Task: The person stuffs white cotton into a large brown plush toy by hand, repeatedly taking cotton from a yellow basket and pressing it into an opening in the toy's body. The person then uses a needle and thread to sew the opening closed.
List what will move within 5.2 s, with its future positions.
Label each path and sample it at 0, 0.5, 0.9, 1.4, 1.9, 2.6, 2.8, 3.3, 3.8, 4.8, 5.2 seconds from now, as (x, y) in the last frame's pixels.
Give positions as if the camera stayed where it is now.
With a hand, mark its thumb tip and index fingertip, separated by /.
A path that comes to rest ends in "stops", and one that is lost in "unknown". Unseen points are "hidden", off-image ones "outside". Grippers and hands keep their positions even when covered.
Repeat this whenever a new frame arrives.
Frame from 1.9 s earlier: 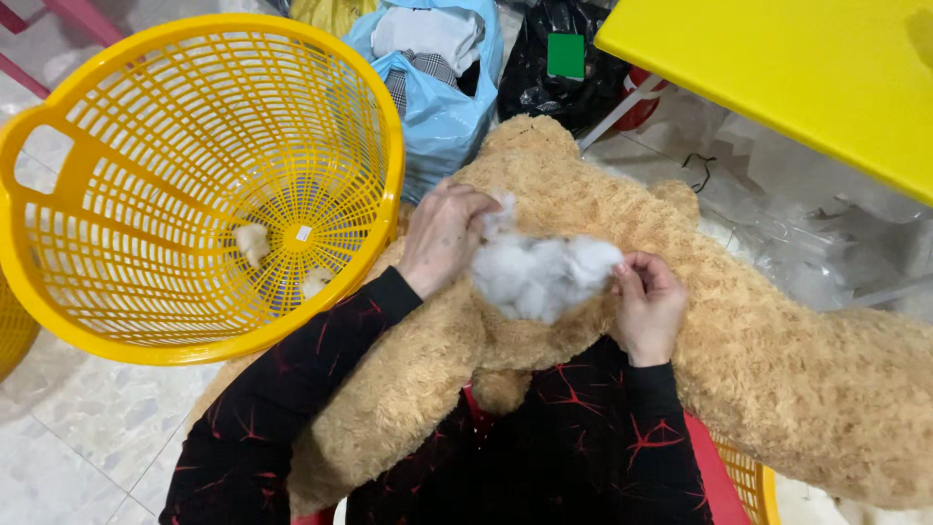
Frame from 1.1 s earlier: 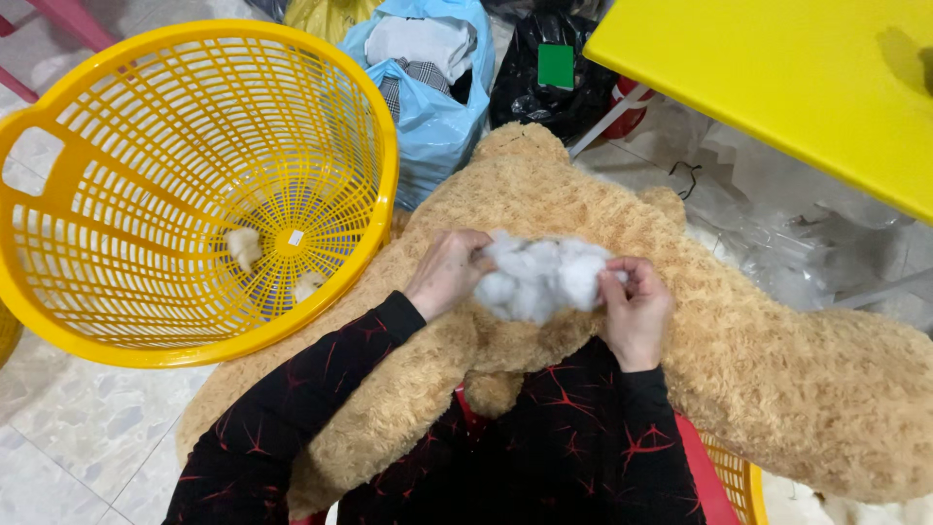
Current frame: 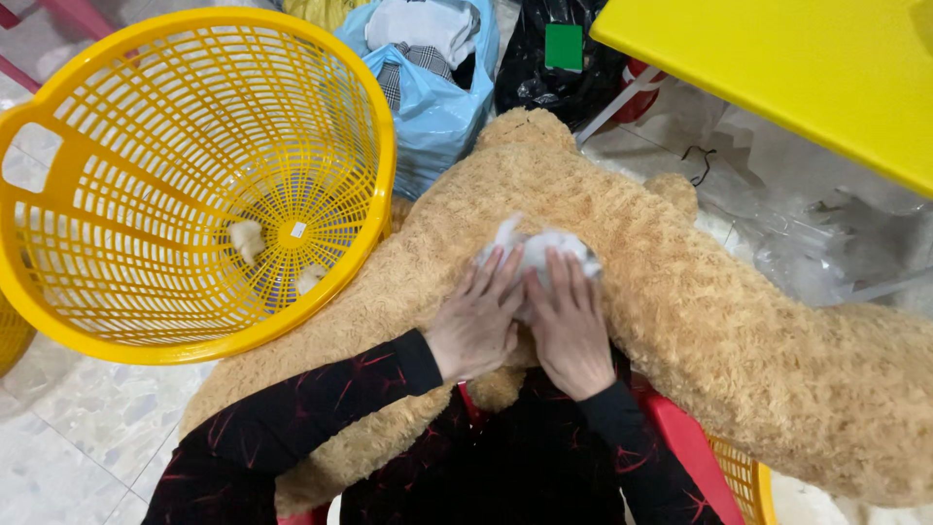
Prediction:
large yellow plastic basket: (201, 185) (201, 185) (201, 185) (181, 192) (197, 195) (194, 196) (209, 183) stops
large white cotton wad: (539, 255) (539, 256) (545, 260) (564, 286) (564, 286) (564, 286) (564, 286) hidden hidden hidden hidden
small white cotton tuft: (311, 279) (311, 279) (311, 279) (311, 279) (309, 299) (275, 177) (358, 165) (563, 263) (548, 264) (550, 240) (550, 244)
small white cotton tuft: (246, 239) (246, 239) (246, 239) (246, 239) (246, 239) (307, 204) (411, 188) (563, 268) (545, 270) (548, 247) (547, 251)
left hand: (520, 322)/(529, 264) (523, 271)/(514, 250) (522, 277)/(519, 259) (307, 217)/(313, 200) (321, 308)/(326, 294) (279, 186)/(268, 181) (374, 186)/(354, 163) (560, 272)/(559, 255) (485, 230)/(483, 225) (539, 288)/(539, 235) (509, 255)/(505, 251)
right hand: (541, 313)/(537, 270) (547, 284)/(553, 261) (551, 278)/(549, 277) (358, 256)/(351, 237) (294, 229)/(292, 220) (306, 202)/(296, 164) (395, 211)/(411, 147) (566, 292)/(589, 241) (619, 277)/(609, 258) (573, 275)/(568, 258) (591, 271)/(587, 253)

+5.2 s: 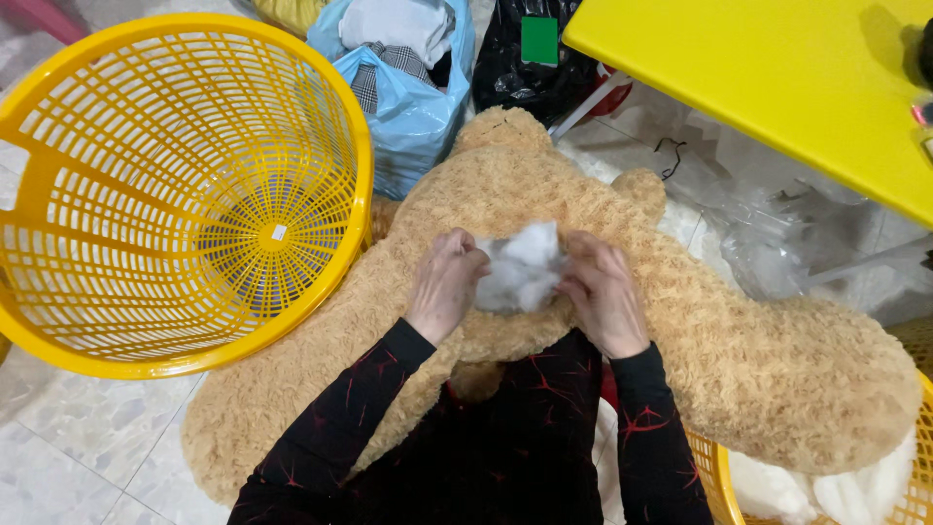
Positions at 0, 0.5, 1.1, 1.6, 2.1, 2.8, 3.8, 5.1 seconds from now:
small white cotton tuft: (522, 262) (513, 275) (538, 274) (526, 263) (527, 266) (527, 269) (509, 275) (536, 262)
small white cotton tuft: (522, 262) (514, 275) (538, 273) (525, 263) (526, 267) (528, 270) (511, 276) (519, 267)
left hand: (483, 271)/(480, 268) (496, 269)/(507, 252) (479, 280)/(481, 283) (540, 283)/(537, 247) (473, 270)/(484, 261) (513, 292)/(513, 265) (469, 282)/(464, 279) (492, 314)/(505, 277)
right hand: (563, 286)/(559, 269) (537, 269)/(530, 258) (611, 267)/(608, 259) (561, 283)/(565, 273) (575, 276)/(585, 266) (542, 286)/(556, 254) (543, 291)/(539, 279) (546, 315)/(541, 270)

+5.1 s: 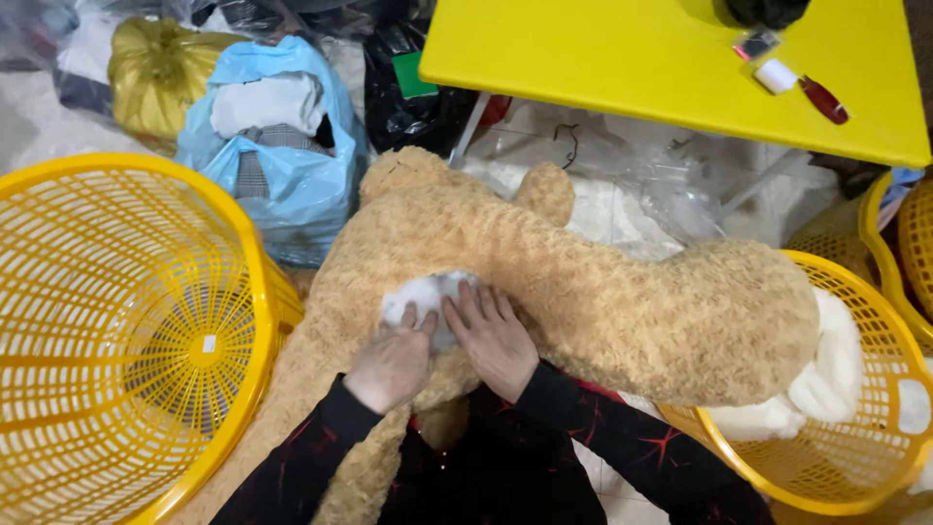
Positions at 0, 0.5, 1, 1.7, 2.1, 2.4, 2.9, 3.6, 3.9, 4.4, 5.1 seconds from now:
white thread spool: (776, 76) (776, 76) (776, 76) (702, 63) (569, 91) (502, 151) (480, 125) (606, 100) (503, 61) (348, 160) (233, 244)
red thread snips: (824, 99) (824, 99) (824, 99) (824, 99) (824, 99) (824, 99) (824, 99) (796, 103) (809, 86) (648, 63) (632, 66)
sewing needle with thread: hidden hidden hidden hidden hidden hidden (492, 125) (613, 111) (513, 71) (361, 161) (260, 246)
left hand: (419, 354)/(426, 312) (619, 237)/(619, 232) (674, 161)/(675, 136) (668, 114)/(666, 85) (578, 106)/(543, 61) (500, 164)/(501, 141) (472, 130)/(479, 125) (596, 104)/(601, 102) (488, 54)/(509, 52) (336, 156)/(348, 147) (237, 256)/(231, 226)
right hand: (471, 339)/(453, 297) (613, 276)/(615, 263) (750, 112)/(765, 97) (699, 85)/(725, 44) (585, 104)/(584, 84) (534, 154)/(521, 132) (724, 107)/(724, 104) (791, 110)/(817, 110) (809, 85)/(815, 89) (647, 74)/(668, 68) (278, 242)/(277, 233)

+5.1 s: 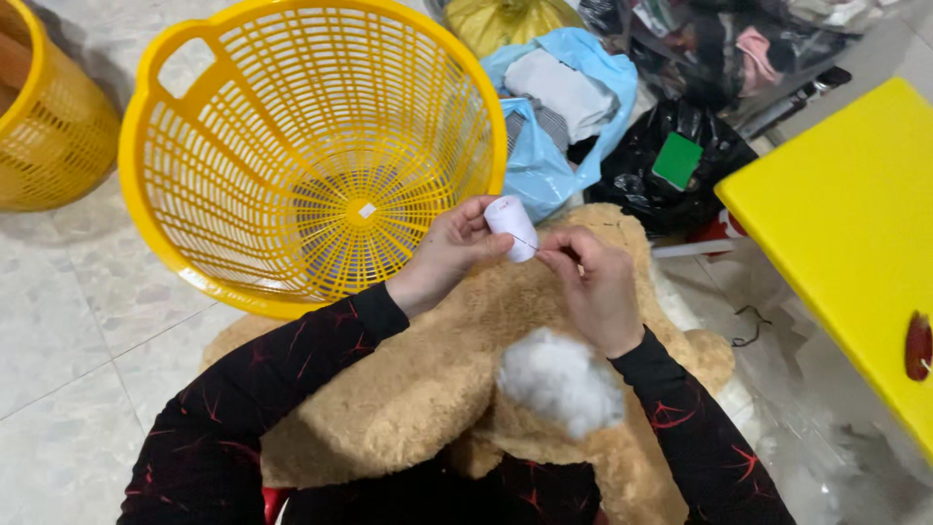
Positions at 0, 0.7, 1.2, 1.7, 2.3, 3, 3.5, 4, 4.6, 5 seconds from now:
large brown plush bear: (583, 328) (583, 328) (583, 328) (583, 328) (583, 328) (592, 329) (608, 331) (607, 396) stops
white thread spool: (512, 227) (372, 182) (314, 162) stops
sewing needle with thread: (528, 245) (538, 324) (514, 366) hidden hidden hidden hidden hidden hidden (504, 524)
left hand: (508, 240)/(515, 209) (378, 218)/(372, 212) (498, 344)/(511, 351) (27, 255)/(34, 242) (422, 366)/(422, 360) (550, 391)/(564, 353) (553, 375)/(572, 329) outside/(511, 511) outside outside
right hand: (544, 254)/(550, 247) (542, 322)/(536, 323) (514, 391)/(511, 380) outside/(477, 473) (548, 501)/(556, 452) (558, 400)/(568, 361) (582, 395)/(584, 351) outside/(612, 508) (498, 509)/(495, 484) outside

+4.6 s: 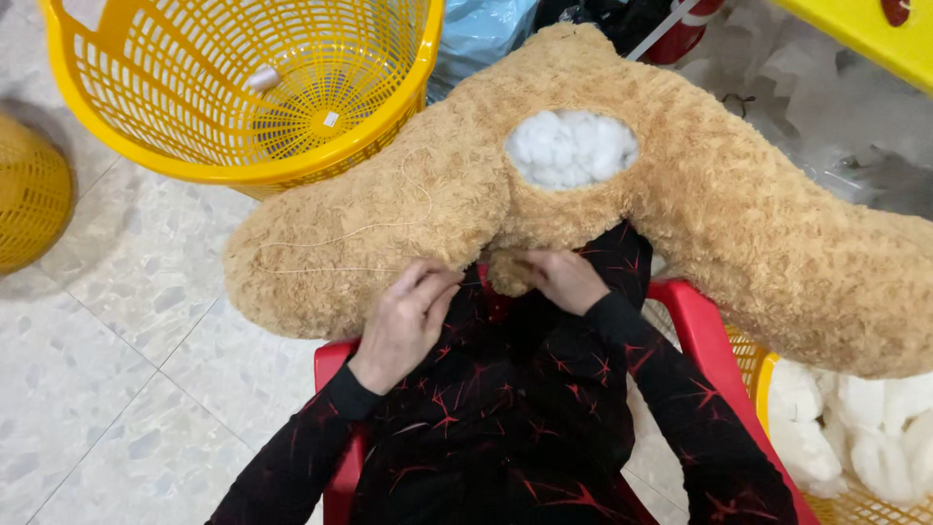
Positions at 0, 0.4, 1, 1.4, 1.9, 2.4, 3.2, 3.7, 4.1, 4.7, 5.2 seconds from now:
sewing needle with thread: hidden (538, 278) (556, 281) (517, 233) (422, 131) (445, 135) (509, 126) (490, 187) (481, 207) (475, 209) (470, 218)
left hand: (454, 292)/(459, 278) (517, 291)/(519, 282) (486, 285)/(492, 281) (496, 373)/(526, 322) (383, 156)/(388, 143) (398, 120)/(404, 126) (509, 141)/(504, 136) (459, 134)/(457, 143) (396, 177)/(389, 149) (395, 194)/(395, 184) (334, 200)/(324, 167)
right hand: (530, 277)/(522, 261) (551, 282)/(550, 285) (567, 274)/(561, 275) (529, 247)/(518, 222) (438, 147)/(438, 131) (456, 133)/(460, 130) (530, 144)/(511, 142) (509, 192)/(498, 192) (492, 197)/(487, 205) (488, 216)/(492, 223) (477, 217)/(477, 222)

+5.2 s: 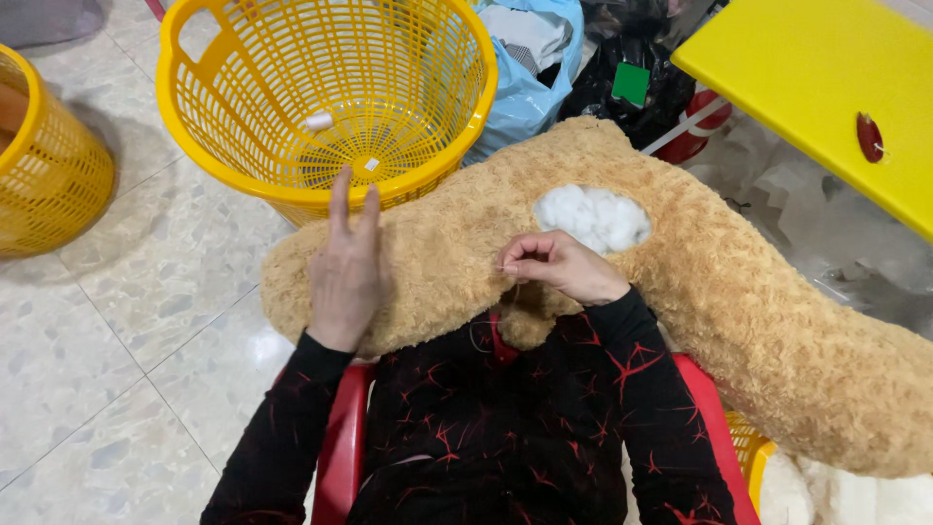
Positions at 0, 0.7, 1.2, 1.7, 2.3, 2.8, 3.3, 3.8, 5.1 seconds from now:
sewing needle with thread: (503, 270) (512, 269) (508, 269) (514, 271) (534, 270) (538, 275) (530, 276) (534, 274) (525, 268)
left hand: (386, 236)/(382, 206) (406, 246)/(405, 238) (501, 280)/(502, 254) (507, 277)/(500, 275) (438, 230)/(433, 231) (411, 225)/(414, 189) (524, 280)/(527, 275) (493, 242)/(493, 240) (511, 258)/(514, 248)
right hand: (510, 270)/(509, 274) (520, 272)/(515, 274) (513, 270)/(510, 273) (519, 270)/(516, 271) (544, 275)/(542, 277) (544, 268)/(540, 277) (540, 275)/(536, 282) (543, 279)/(542, 282) (536, 270)/(530, 270)

